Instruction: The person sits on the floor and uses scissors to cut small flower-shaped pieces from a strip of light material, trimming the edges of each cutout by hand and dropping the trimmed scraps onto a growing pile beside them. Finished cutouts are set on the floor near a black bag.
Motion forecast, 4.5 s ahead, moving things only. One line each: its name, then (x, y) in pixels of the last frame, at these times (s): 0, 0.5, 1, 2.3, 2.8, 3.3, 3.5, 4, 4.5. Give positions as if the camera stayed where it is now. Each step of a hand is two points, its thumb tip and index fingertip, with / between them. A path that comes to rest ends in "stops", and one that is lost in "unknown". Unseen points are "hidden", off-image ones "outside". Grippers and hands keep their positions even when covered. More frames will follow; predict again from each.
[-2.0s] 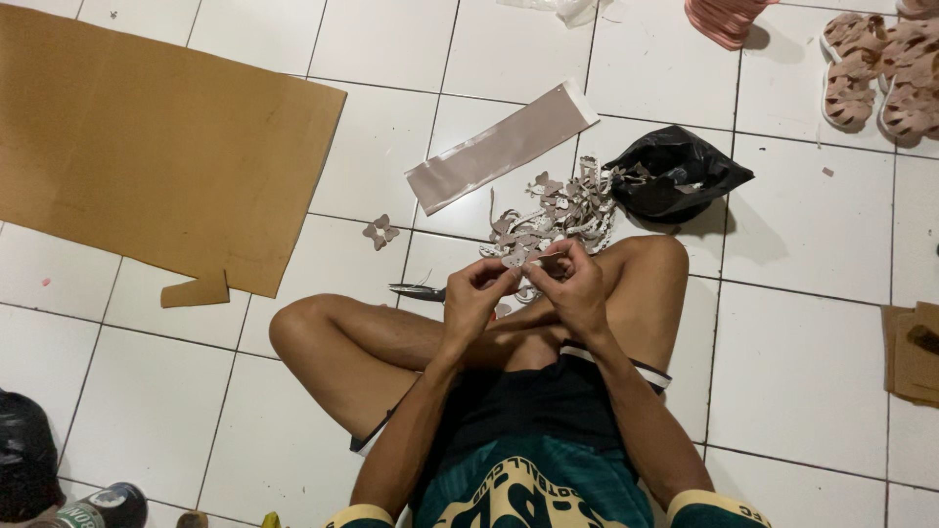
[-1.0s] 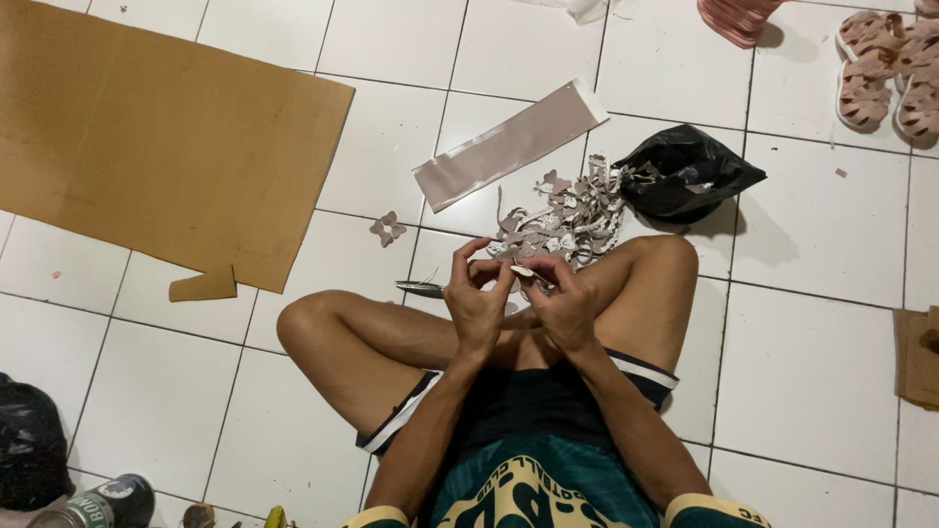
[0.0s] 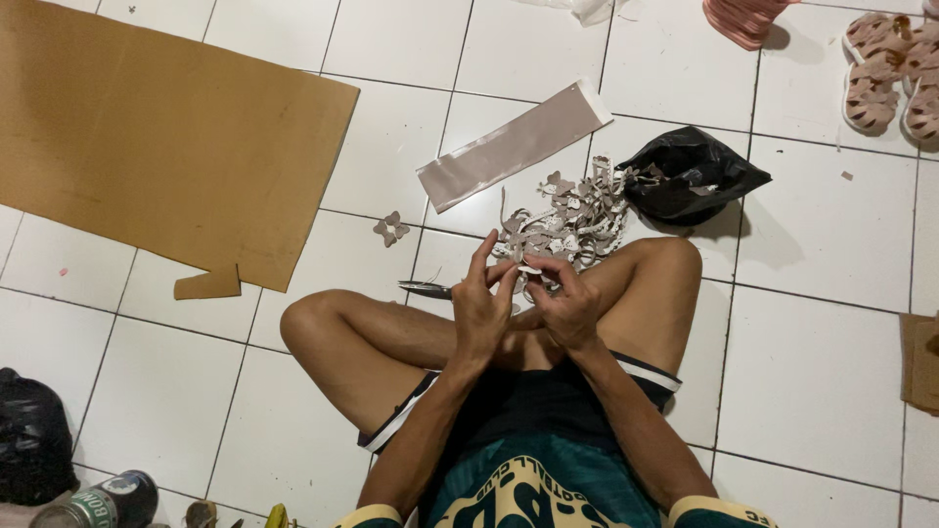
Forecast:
orange-handled scissors: (445, 293) (445, 293) (445, 293) (476, 239) (470, 251) (503, 236) (498, 238) (484, 244) (477, 248)
small taupe flower-like cutout: (521, 270) (519, 255) (385, 230) (365, 220) stops
left hand: (515, 267)/(493, 229) (505, 263)/(499, 245) (395, 235)/(393, 224) (429, 191)/(422, 191) (448, 205)/(459, 211) (434, 213)/(424, 201) (470, 240)/(460, 228) (427, 194)/(434, 202) (427, 196)/(431, 204)
right hand: (526, 283)/(534, 264) (540, 262)/(537, 254) (543, 277)/(532, 275) (505, 224)/(465, 254) (498, 232)/(458, 271) (516, 227)/(494, 244) (507, 231)/(490, 247) (475, 256)/(480, 264) (470, 261)/(476, 267)

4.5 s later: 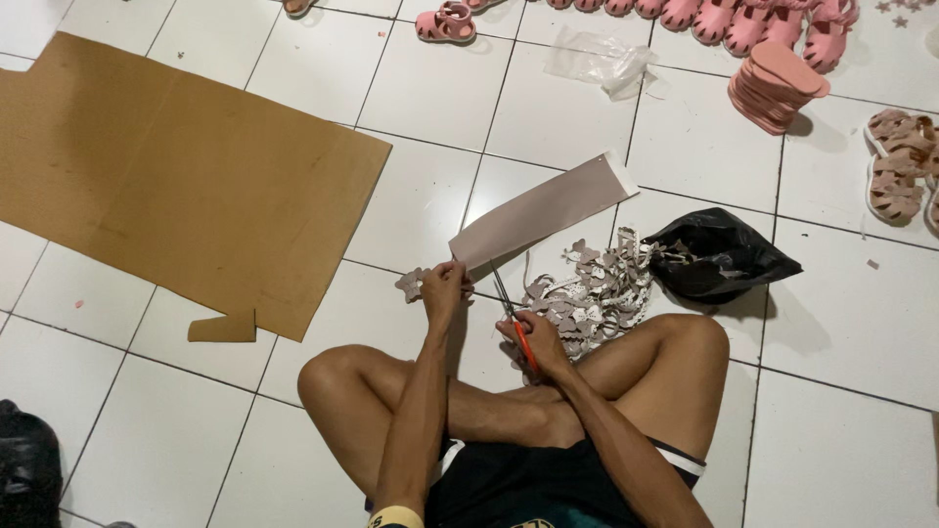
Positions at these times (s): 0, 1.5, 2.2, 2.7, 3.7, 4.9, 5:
orange-handled scissors: (512, 315) (477, 298) (478, 298) (477, 296) (476, 294) (471, 279) (471, 279)
left hand: (463, 258)/(466, 265) (458, 256)/(447, 235) stops
right hand: (500, 324)/(504, 329) (468, 289)/(473, 315) (469, 288)/(471, 314) (467, 287)/(474, 314) (465, 281)/(478, 311) (460, 265)/(468, 296) (461, 265)/(471, 296)

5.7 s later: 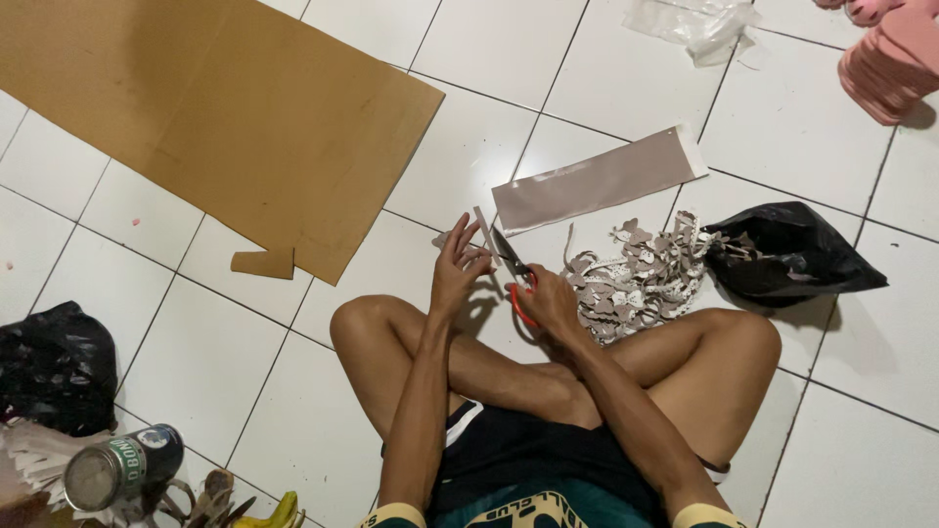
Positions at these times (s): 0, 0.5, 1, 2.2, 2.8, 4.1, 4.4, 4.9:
thin taupe strip: (486, 235) (559, 328) hidden (651, 322) (676, 301) (673, 322) stops
left hand: (489, 257)/(466, 214) (553, 314)/(562, 290) (668, 322)/(641, 313) (613, 299)/(616, 285) (619, 311)/(614, 274) (618, 323)/(612, 306) stops
right hand: (507, 285)/(525, 279) (564, 339)/(568, 305) (729, 337)/(720, 334) (652, 319)/(650, 309) (647, 294)/(650, 280) (645, 316)/(646, 303) stops

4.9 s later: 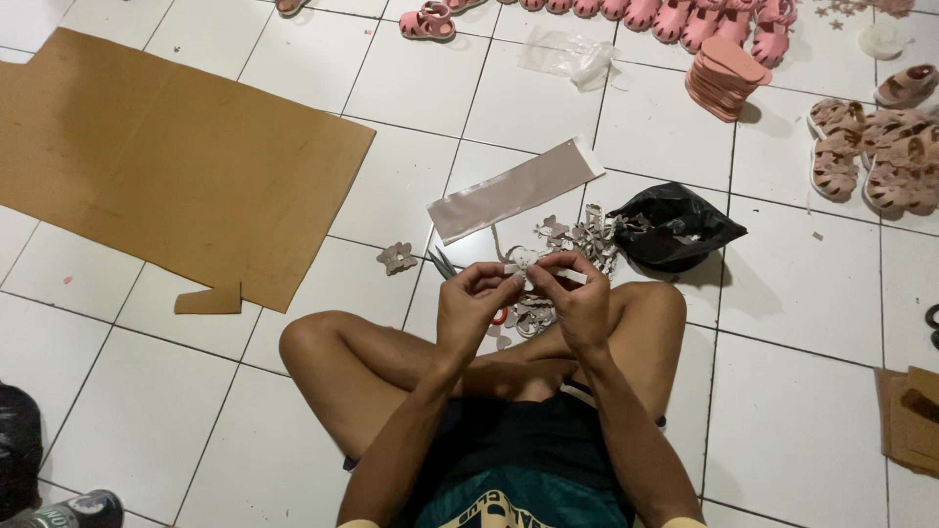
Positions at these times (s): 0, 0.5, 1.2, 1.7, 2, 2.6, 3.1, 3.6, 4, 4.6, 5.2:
thin taupe strip: (559, 274) (561, 274) (552, 274) (552, 278) (550, 276) (546, 275) (546, 275) (545, 276) (542, 269) (541, 271) (539, 278)
small taupe flower-like cutout: (522, 265) (523, 272) (512, 269) (511, 278) (510, 278) (509, 269) (510, 273) (509, 272) (506, 269) (511, 271) (505, 278)
left hand: (515, 280)/(511, 271) (503, 280)/(514, 272) (502, 284)/(501, 271) (501, 288)/(500, 273) (502, 289)/(498, 274) (498, 283)/(502, 276) (496, 284)/(500, 272) (500, 285)/(501, 272) (498, 281)/(498, 272) (494, 283)/(504, 282) (497, 289)/(500, 290)
right hand: (535, 270)/(541, 264) (535, 273)/(542, 267) (523, 274)/(531, 269) (527, 277)/(532, 274) (526, 279)/(531, 275) (521, 276)/(524, 270) (527, 274)/(532, 263) (525, 275)/(530, 266) (529, 270)/(528, 266) (522, 276)/(535, 268) (515, 286)/(528, 275)

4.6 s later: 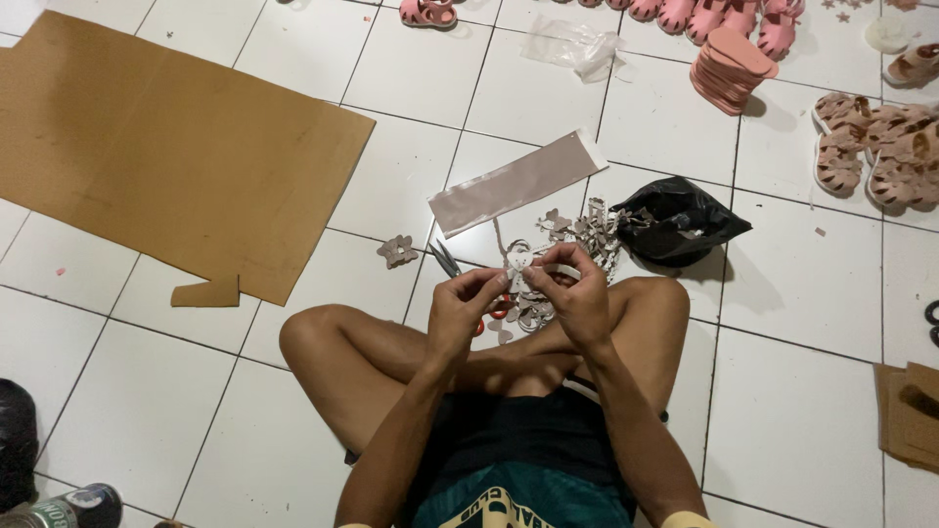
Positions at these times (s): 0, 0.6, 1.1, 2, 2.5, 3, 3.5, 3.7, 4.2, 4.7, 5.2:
thin taupe strip: (549, 265) (546, 273) (544, 270) (536, 270) (526, 282) (525, 281) (525, 281) (521, 281) (528, 280) (489, 317) (598, 284)
small taupe flower-like cutout: (518, 265) (512, 273) (511, 269) (501, 272) (500, 271) (500, 269) (501, 268) (499, 274) (507, 278) (485, 318) (600, 285)
left hand: (501, 278)/(511, 277) (504, 284)/(507, 284) (503, 279)/(507, 278) (496, 282)/(499, 275) (497, 274)/(481, 249) (500, 275)/(480, 240) (499, 277)/(473, 233) (498, 277)/(468, 230) (494, 280)/(500, 274) (488, 324)/(481, 314) (511, 271)/(511, 261)
right hand: (529, 270)/(542, 263) (522, 281)/(535, 270) (523, 275)/(539, 258) (524, 281)/(528, 266) (512, 280)/(521, 272) (513, 280)/(522, 271) (514, 277)/(521, 269) (515, 280)/(520, 272) (519, 279)/(520, 273) (497, 337)/(486, 306) (585, 275)/(590, 276)

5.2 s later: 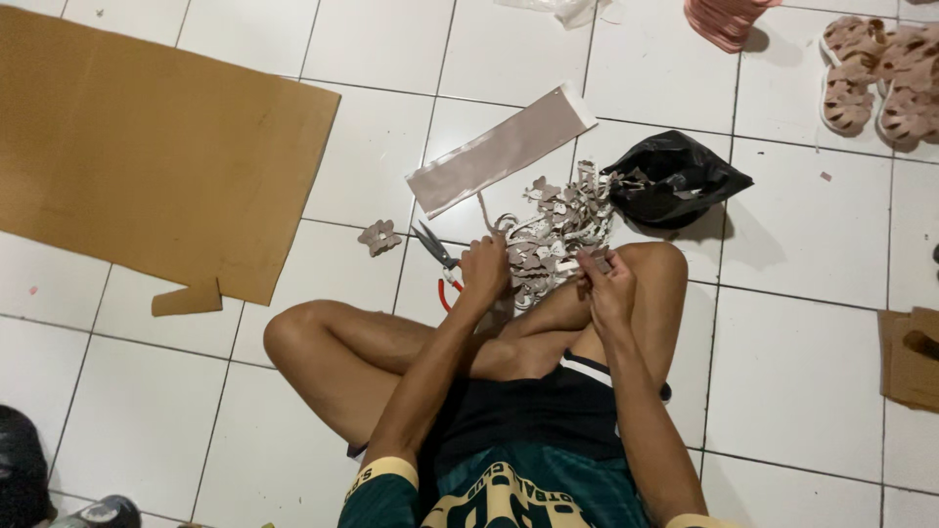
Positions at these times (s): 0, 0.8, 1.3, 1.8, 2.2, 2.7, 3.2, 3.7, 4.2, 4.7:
thin taupe strip: (594, 261) (571, 253) (559, 234) (603, 243) (596, 241) (556, 249) (533, 237) (534, 245) stops
small taupe flower-like cutout: (597, 261) (575, 254) (571, 237) (612, 249) (604, 250) hidden hidden hidden hidden hidden
small taupe flower-like cutout: hidden hidden hidden hidden (519, 287) (511, 261) (506, 247) (511, 250) stops
left hand: (502, 251)/(502, 241) (511, 255)/(515, 246) (525, 244)/(523, 230) (524, 295)/(511, 290) (522, 282)/(512, 284) (505, 272)/(491, 258) (492, 265)/(485, 240) (499, 269)/(498, 252) stops
right hand: (580, 252)/(586, 252) (570, 248)/(569, 244) (555, 237)/(557, 230) (596, 244)/(600, 235) (578, 242)/(578, 233) (544, 261)/(548, 248) (534, 241)/(534, 218) (530, 254)/(533, 232) (532, 257)/(537, 243) (528, 258)/(533, 247)

